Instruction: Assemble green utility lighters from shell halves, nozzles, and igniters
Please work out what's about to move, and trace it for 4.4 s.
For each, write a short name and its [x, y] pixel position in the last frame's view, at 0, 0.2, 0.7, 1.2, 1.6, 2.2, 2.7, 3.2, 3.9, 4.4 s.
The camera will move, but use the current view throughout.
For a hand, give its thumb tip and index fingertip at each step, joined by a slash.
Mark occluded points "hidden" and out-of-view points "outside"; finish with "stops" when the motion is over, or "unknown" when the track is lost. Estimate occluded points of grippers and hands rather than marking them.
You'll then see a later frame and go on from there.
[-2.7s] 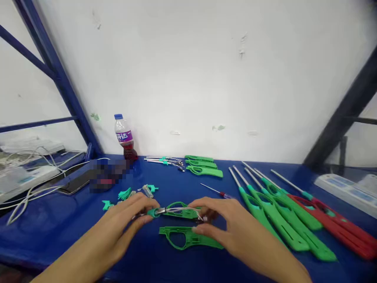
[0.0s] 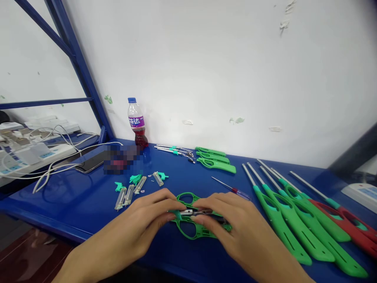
metal nozzle tube with teal collar and wires: [178, 215] [171, 206] [172, 208] [169, 208] [168, 206] [169, 205] [169, 207] [169, 207] [166, 216] [166, 217]
left hand: [171, 213]/[192, 208] [165, 204]/[182, 204] [167, 206]/[180, 205] [165, 208]/[177, 206] [166, 207]/[176, 207] [166, 206]/[177, 207] [166, 206]/[177, 208] [167, 209]/[179, 202] [164, 213]/[172, 218] [164, 213]/[171, 219]
right hand: [196, 217]/[192, 212] [210, 213]/[206, 199] [214, 221]/[211, 219] [211, 215]/[210, 224] [210, 212]/[209, 226] [205, 216]/[217, 233] [213, 229]/[207, 205] [212, 219]/[211, 226] [207, 233]/[206, 236] [206, 232]/[204, 235]

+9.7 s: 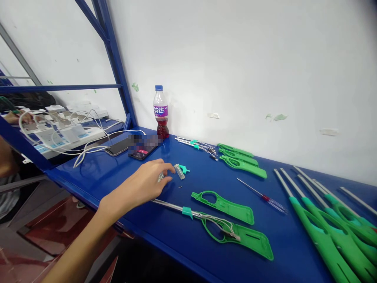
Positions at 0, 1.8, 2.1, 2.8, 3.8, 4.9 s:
metal nozzle tube with teal collar and wires: [187, 212] [187, 212] [187, 212] [187, 212] [197, 211] [196, 210]
teal plastic trigger: [184, 169] [185, 170] [186, 169] [211, 218] [212, 240] [212, 240]
left hand: [171, 176]/[175, 176] [186, 172]/[188, 162] [187, 170]/[189, 162] [196, 211]/[206, 218] [185, 224]/[213, 234] [188, 225]/[216, 238]

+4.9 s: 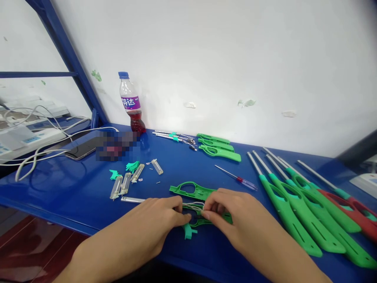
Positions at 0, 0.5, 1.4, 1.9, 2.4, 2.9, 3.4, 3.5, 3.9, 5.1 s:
teal plastic trigger: [189, 231] [189, 231] [192, 215] [194, 214] [197, 216] [200, 216] [199, 211] stops
left hand: [165, 221]/[194, 228] [166, 219]/[195, 226] [173, 208]/[181, 219] [165, 214]/[178, 223] [172, 215]/[181, 224] [178, 212]/[187, 221] [174, 206]/[191, 210] [174, 206]/[191, 210] [175, 205]/[192, 210] [193, 214]/[192, 219]
right hand: [206, 211]/[206, 218] [204, 203]/[203, 206] [208, 216]/[207, 214] [208, 216]/[205, 217] [210, 214]/[209, 217] [213, 215]/[214, 215] [212, 215]/[212, 216] [211, 215]/[211, 216] [211, 214]/[212, 217] [211, 219]/[210, 222]

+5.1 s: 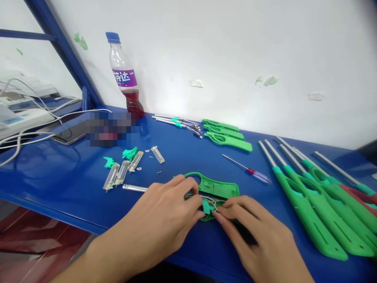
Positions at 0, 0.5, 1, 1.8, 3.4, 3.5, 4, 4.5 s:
left hand: [199, 209]/[197, 214] [193, 205]/[199, 208] [197, 206]/[202, 207] [202, 216]/[201, 213] [137, 165]/[145, 149] [138, 166]/[147, 155] [138, 158]/[144, 161] [152, 158]/[164, 160]
right hand: [220, 215]/[217, 218] [225, 216]/[221, 213] [226, 206]/[217, 197] [226, 203]/[224, 200] unknown

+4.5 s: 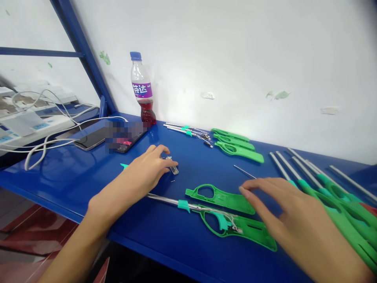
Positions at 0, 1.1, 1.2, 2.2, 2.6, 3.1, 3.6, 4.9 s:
small clear lighter gas tank: [173, 166] [241, 186] [238, 188] [240, 190] [241, 183] [234, 197] stops
left hand: [167, 166]/[177, 168] [152, 171]/[156, 172] [152, 173]/[155, 175] [163, 170]/[162, 176] [176, 170]/[181, 171] [205, 169]/[198, 177] [216, 186]/[208, 191] [220, 181]/[213, 193]
right hand: [246, 193]/[243, 189] [239, 189]/[234, 183] [238, 188]/[231, 185] [238, 191]/[231, 186] [241, 189]/[237, 186] [235, 202]/[233, 195] [232, 204]/[229, 199] [235, 203]/[230, 199]

